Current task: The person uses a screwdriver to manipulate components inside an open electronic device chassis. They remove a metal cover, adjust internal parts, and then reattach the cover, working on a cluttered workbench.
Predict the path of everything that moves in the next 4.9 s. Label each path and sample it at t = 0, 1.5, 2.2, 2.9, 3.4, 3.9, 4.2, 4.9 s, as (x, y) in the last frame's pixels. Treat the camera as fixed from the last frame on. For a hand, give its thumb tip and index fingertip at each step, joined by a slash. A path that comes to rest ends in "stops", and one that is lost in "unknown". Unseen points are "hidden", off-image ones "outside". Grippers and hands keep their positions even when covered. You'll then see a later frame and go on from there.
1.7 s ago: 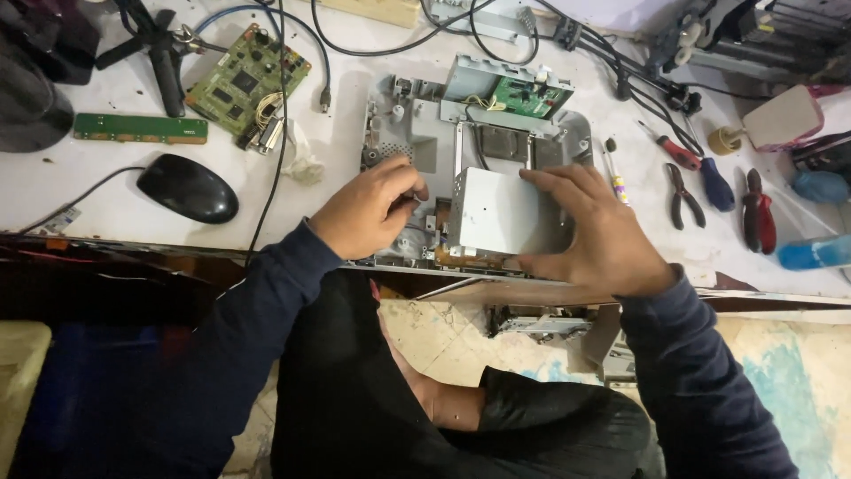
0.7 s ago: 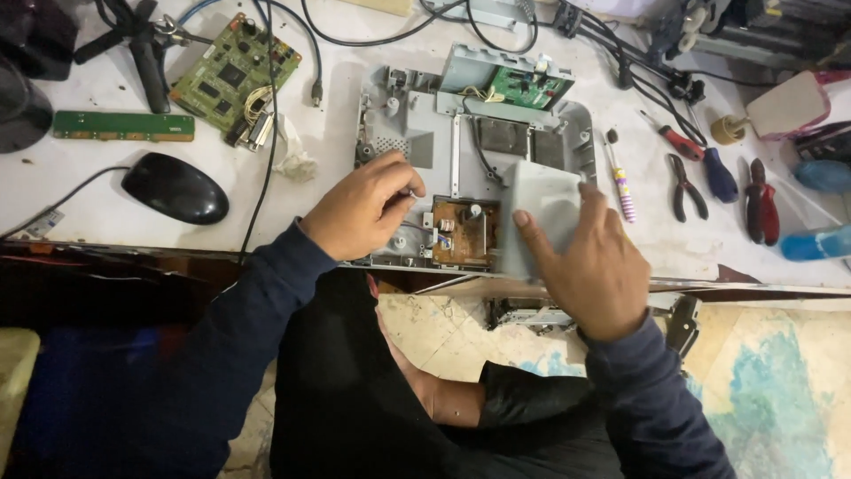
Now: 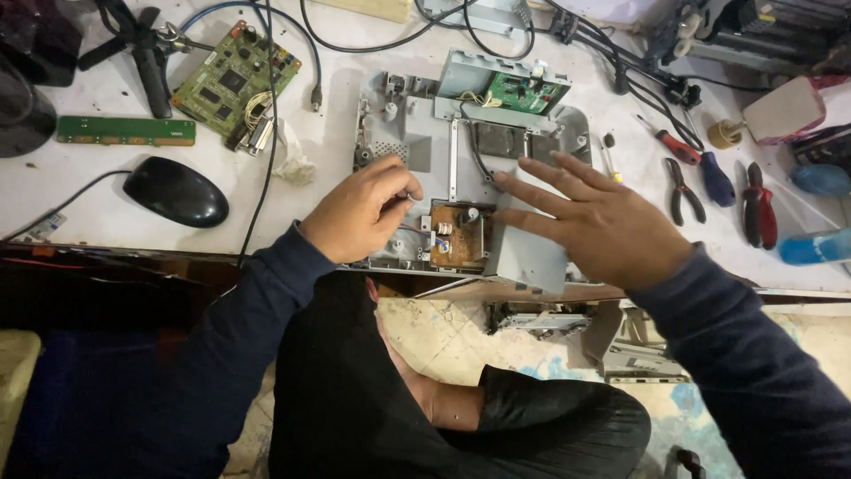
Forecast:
gray metal cover: (532, 242) (505, 234) (491, 233) (480, 231) (481, 232) (485, 228) (486, 229) (490, 223)
right hand: (575, 225)/(493, 209) (510, 279)/(506, 186) (500, 279)/(497, 188) (493, 282)/(483, 189) (492, 281)/(482, 189) (491, 283)/(487, 177) (494, 278)/(481, 182) (517, 273)/(494, 179)

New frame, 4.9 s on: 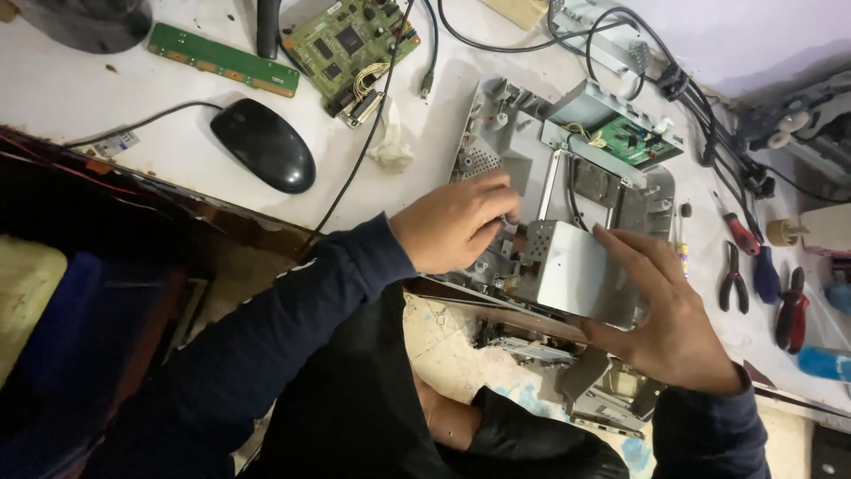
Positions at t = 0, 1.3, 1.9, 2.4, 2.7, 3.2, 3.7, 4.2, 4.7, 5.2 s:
gray metal cover: (580, 271) (634, 283) (589, 275) (581, 278) (580, 270) (692, 242) (711, 261) (646, 257) (600, 262) (579, 279)
right hand: (591, 328)/(603, 231) (656, 310)/(620, 249) (572, 322)/(620, 232) (580, 327)/(603, 231) (583, 320)/(606, 224) (686, 268)/(687, 221) (730, 254)/(758, 245) (620, 306)/(694, 216) (586, 317)/(637, 207) (570, 333)/(605, 231)

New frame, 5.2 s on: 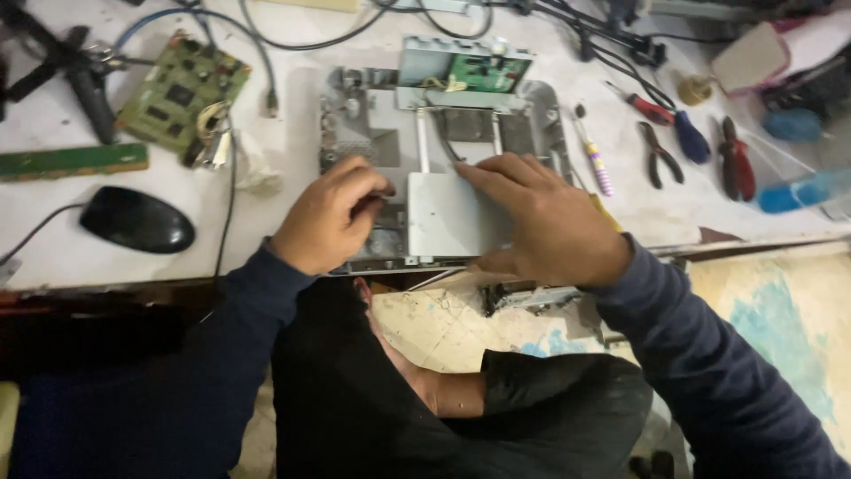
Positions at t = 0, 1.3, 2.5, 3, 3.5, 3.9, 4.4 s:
gray metal cover: (461, 216) (458, 214) (454, 182) (509, 166) (481, 187) (467, 197) (438, 222)
right hand: (477, 268)/(462, 162) (490, 266)/(466, 167) (476, 244)/(495, 132) (498, 143)/(553, 107) (535, 191)/(441, 138) (489, 247)/(460, 141) (465, 264)/(427, 184)

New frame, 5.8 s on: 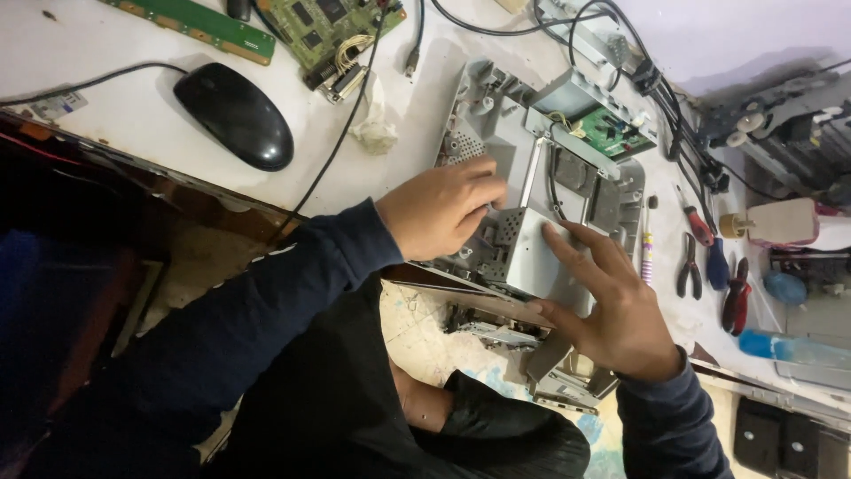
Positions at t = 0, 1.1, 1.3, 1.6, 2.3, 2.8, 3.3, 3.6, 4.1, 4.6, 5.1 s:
gray metal cover: (548, 261) (548, 259) (559, 257) (650, 237) (548, 262) (548, 262) (553, 267) (556, 269) (559, 272) (569, 179) (575, 193)
yellow-handled screwdriver: (646, 306) (646, 306) (646, 306) (646, 306) (646, 306) (646, 306) (657, 298) (678, 306) (765, 351) (739, 376) (674, 337)
left hand: (480, 206)/(488, 211) (486, 206)/(490, 211) (482, 208)/(491, 210) (492, 209)/(499, 210) (489, 212)/(502, 208) (520, 308)/(593, 203) (535, 304)/(580, 229) (533, 310)/(576, 228) (526, 309)/(576, 224) (540, 224)/(573, 135) (547, 228)/(557, 161)
right hand: (539, 306)/(551, 229) (532, 303)/(539, 241) (554, 301)/(569, 232) (625, 298)/(673, 221) (632, 301)/(658, 218) (698, 345)/(710, 330) (658, 325)/(674, 309) (693, 336)/(694, 323) (784, 401)/(759, 355) (786, 421)/(767, 393) (708, 366)/(786, 328)

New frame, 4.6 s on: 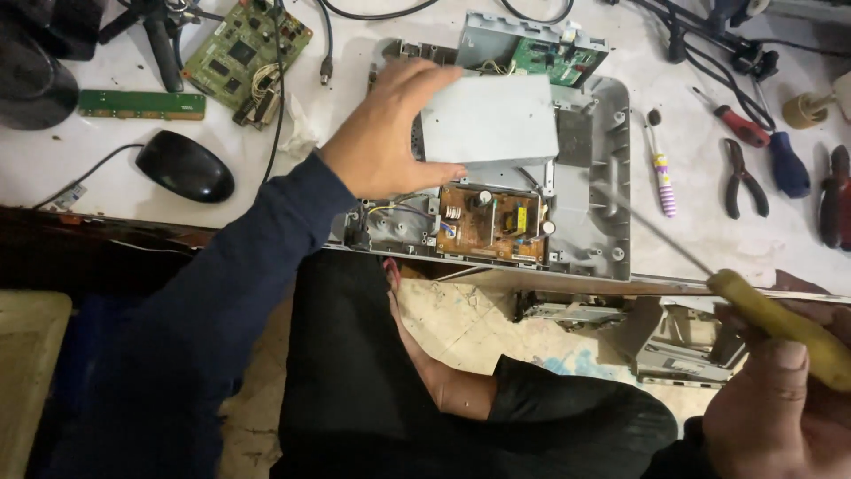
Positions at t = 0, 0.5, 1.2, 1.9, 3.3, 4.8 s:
yellow-handled screwdriver: (731, 287) (566, 253) (484, 214) (489, 215) (503, 230) (509, 242)
left hand: (461, 176)/(456, 74) (437, 176)/(432, 105) (459, 239)/(475, 217) (453, 236)/(473, 218) (471, 244)/(495, 225) unknown
right hand: (790, 331)/(783, 301) (610, 275)/(684, 203) (507, 222)/(536, 148) (496, 224)/(527, 142) (514, 211)/(526, 129) (511, 267)/(500, 219)

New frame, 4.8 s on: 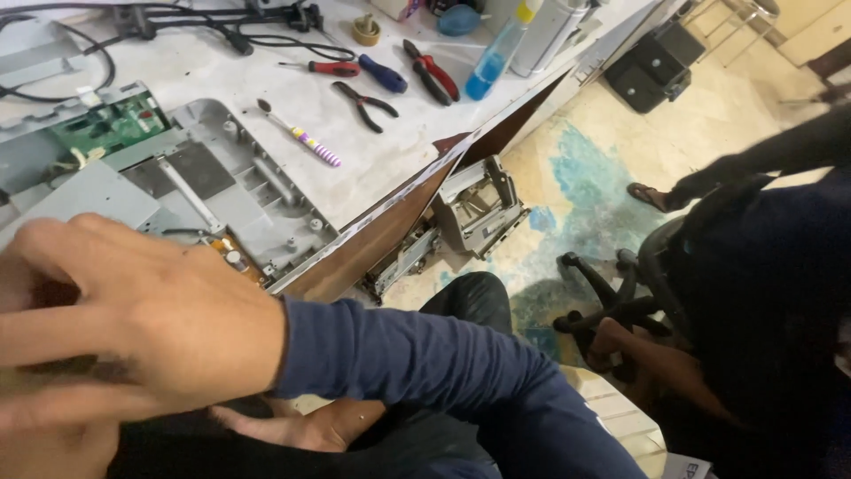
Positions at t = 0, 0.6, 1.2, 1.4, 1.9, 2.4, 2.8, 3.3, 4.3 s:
yellow-handled screwdriver: (47, 373) (77, 356) (105, 340) (105, 333) (103, 338) (171, 327) (447, 269) (467, 295) (469, 293)

